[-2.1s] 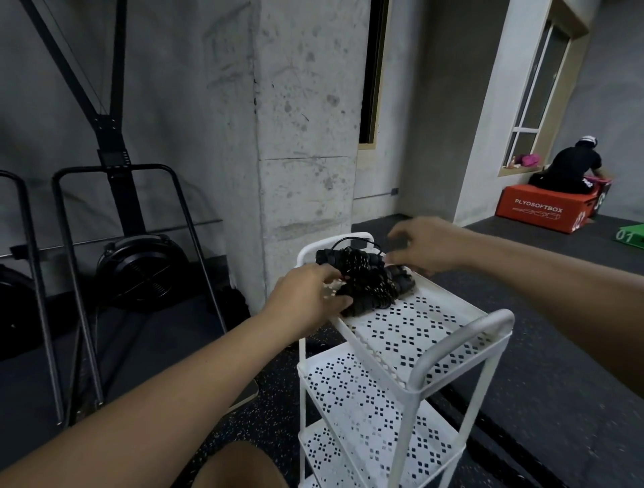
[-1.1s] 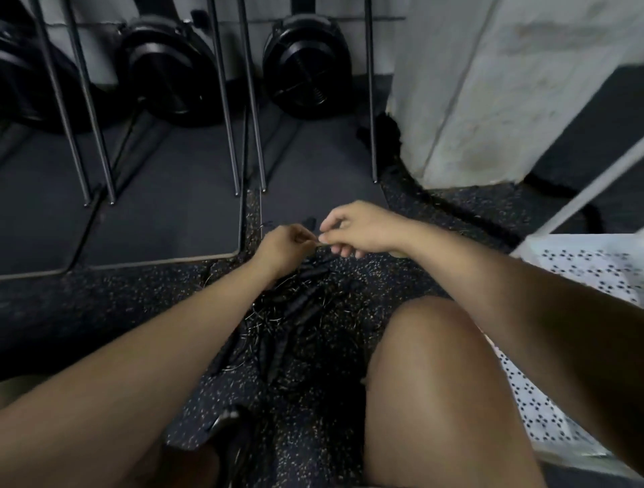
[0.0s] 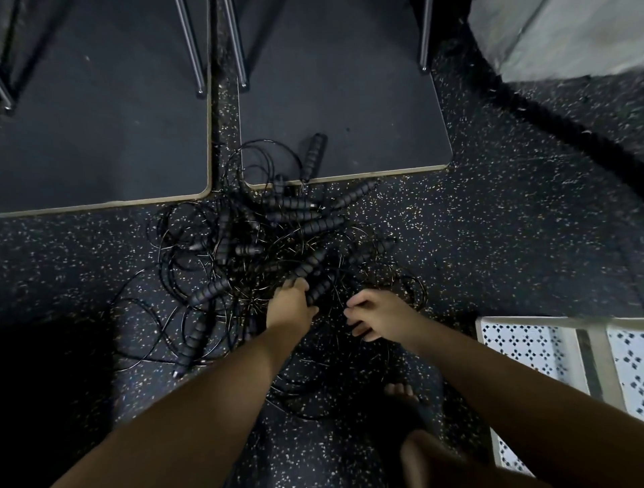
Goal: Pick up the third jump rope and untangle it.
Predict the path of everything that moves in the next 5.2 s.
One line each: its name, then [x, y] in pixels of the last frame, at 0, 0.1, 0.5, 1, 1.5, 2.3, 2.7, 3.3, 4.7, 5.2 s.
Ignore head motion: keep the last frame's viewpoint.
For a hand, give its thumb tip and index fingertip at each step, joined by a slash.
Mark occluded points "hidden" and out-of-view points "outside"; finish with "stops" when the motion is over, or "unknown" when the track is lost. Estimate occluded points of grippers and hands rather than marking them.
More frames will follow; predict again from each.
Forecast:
black jump rope: [307, 270] [307, 269] [306, 270] [241, 227] hidden hidden hidden hidden hidden hidden
left hand: [316, 309]/[305, 290] [314, 305]/[304, 288] [308, 301]/[301, 290] [233, 236]/[217, 254] unknown
right hand: [346, 310]/[346, 307] [345, 309]/[344, 306] [344, 304]/[342, 303] [252, 209]/[284, 241] unknown

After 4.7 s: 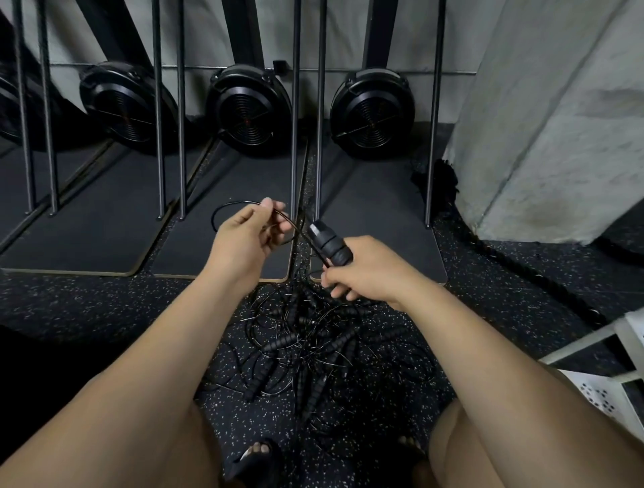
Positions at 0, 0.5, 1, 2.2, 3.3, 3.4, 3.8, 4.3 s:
black jump rope: [331, 244] [393, 206] [400, 216] [411, 197] [350, 244] [350, 240] [376, 216] [404, 211]
left hand: [269, 203]/[283, 211] [343, 257]/[358, 267] [359, 283]/[364, 294] [364, 297]/[373, 294] [312, 229]/[323, 234] [308, 222]/[317, 231] [348, 282]/[364, 282] [351, 270]/[348, 286]
right hand: [328, 281]/[328, 274] [358, 211]/[359, 206] [366, 225]/[368, 214] [375, 199]/[385, 193] [340, 283]/[341, 269] [339, 278]/[340, 265] [347, 232]/[349, 227] [368, 215]/[374, 205]

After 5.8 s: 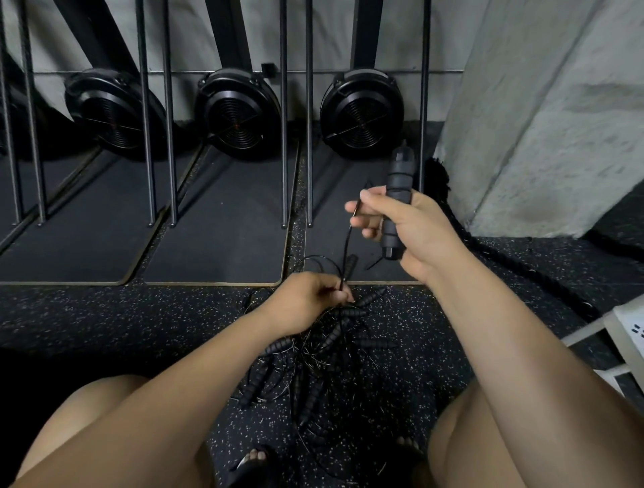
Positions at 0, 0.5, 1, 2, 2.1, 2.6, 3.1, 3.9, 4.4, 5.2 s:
black jump rope: [397, 201] [335, 238] [362, 221] [335, 242] [333, 241] [356, 212] [397, 197] [329, 231] [392, 201] [334, 237]
left hand: [344, 295]/[347, 301] [304, 232]/[313, 241] [320, 243]/[337, 273] [308, 241]/[315, 253] [303, 237]/[311, 248] [322, 273]/[340, 272] [329, 283]/[332, 292] [282, 218]/[300, 228] [340, 288]/[341, 295] [302, 236]/[315, 243]
right hand: [363, 198]/[367, 197] [320, 272]/[319, 258] [328, 237]/[330, 226] [324, 276]/[321, 262] [319, 273]/[317, 259] [329, 239]/[336, 234] [362, 197]/[364, 191] [310, 265]/[316, 256] [356, 201]/[363, 196] [322, 271]/[318, 259]

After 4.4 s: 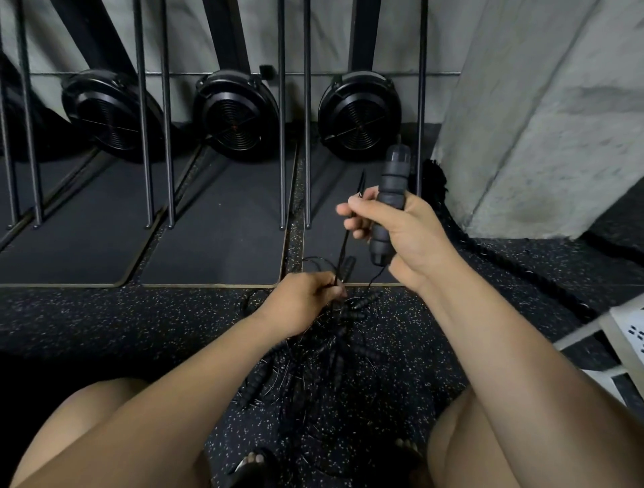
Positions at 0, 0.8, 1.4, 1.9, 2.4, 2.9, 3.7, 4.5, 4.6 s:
black jump rope: [389, 203] [332, 239] [362, 214] [384, 202] [381, 204] [385, 199] [392, 216] [308, 260] [306, 258]
left hand: [338, 289]/[339, 297] [300, 238]/[313, 244] [324, 288]/[341, 278] [328, 283]/[330, 276] [337, 287]/[343, 286] [331, 273]/[316, 283] [337, 282]/[322, 276] [295, 247]/[304, 243] [295, 243]/[304, 238]
right hand: [354, 203]/[360, 198] [320, 273]/[316, 261] [329, 233]/[340, 224] [345, 209]/[357, 201] [343, 211]/[355, 204] [346, 204]/[358, 196] [367, 199]/[373, 197] [309, 231]/[297, 229] [308, 230]/[296, 228]

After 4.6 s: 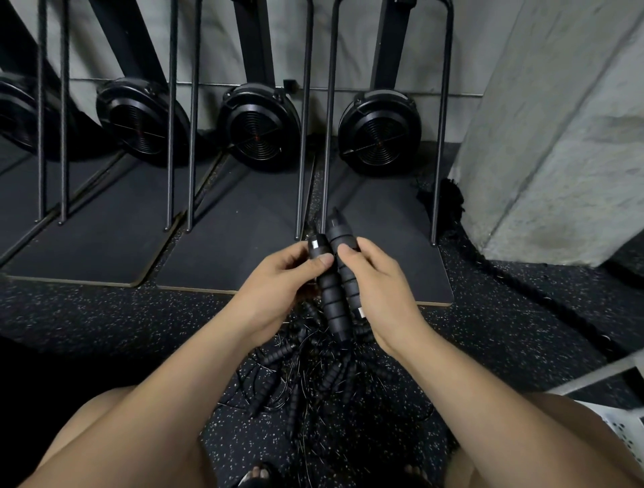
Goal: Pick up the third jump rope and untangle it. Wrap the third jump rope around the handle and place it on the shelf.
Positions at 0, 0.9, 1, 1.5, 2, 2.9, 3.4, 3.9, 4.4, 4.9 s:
black jump rope: [337, 275] [332, 264] [329, 263] [325, 275] [339, 246] [347, 332] [357, 267] [372, 278] [350, 299] [384, 236]
left hand: [327, 259]/[334, 255] [317, 248]/[328, 250] [312, 242]/[324, 249] [276, 206]/[304, 244] [342, 289]/[344, 299] [353, 299]/[341, 272] [326, 259]/[324, 283] [349, 283]/[333, 298] [332, 256]/[326, 274] [346, 274]/[344, 292]
right hand: [341, 247]/[329, 244] [318, 263]/[338, 239] [307, 289]/[331, 245] [331, 314]/[317, 254] [341, 283]/[342, 219] [376, 361]/[334, 315] [371, 308]/[355, 267] [382, 310]/[380, 272] [381, 339]/[357, 293] [383, 270]/[394, 235]

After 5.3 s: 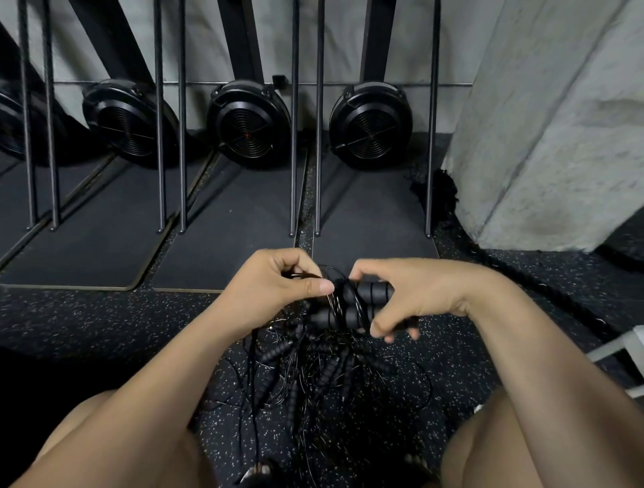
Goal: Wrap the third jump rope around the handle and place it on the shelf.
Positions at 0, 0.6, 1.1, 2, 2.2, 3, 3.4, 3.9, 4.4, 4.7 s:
black jump rope: [348, 306] [335, 243] [354, 250] [337, 241] [350, 221] [337, 323] [337, 262] [341, 233] [345, 247] [347, 245]
left hand: [333, 286]/[319, 286] [307, 250]/[310, 279] [344, 295]/[339, 309] [311, 256]/[314, 282] [329, 264]/[337, 283] [325, 273]/[308, 273] [301, 272]/[310, 279] [348, 276]/[348, 290] [349, 276]/[346, 295] [349, 272]/[334, 295]
right hand: [376, 335]/[357, 297] [350, 278]/[338, 243] [363, 285]/[365, 249] [352, 276]/[339, 241] [353, 253]/[354, 224] [371, 345]/[348, 304] [361, 294]/[345, 257] [343, 261]/[363, 230] [352, 281]/[364, 249] [340, 274]/[368, 205]

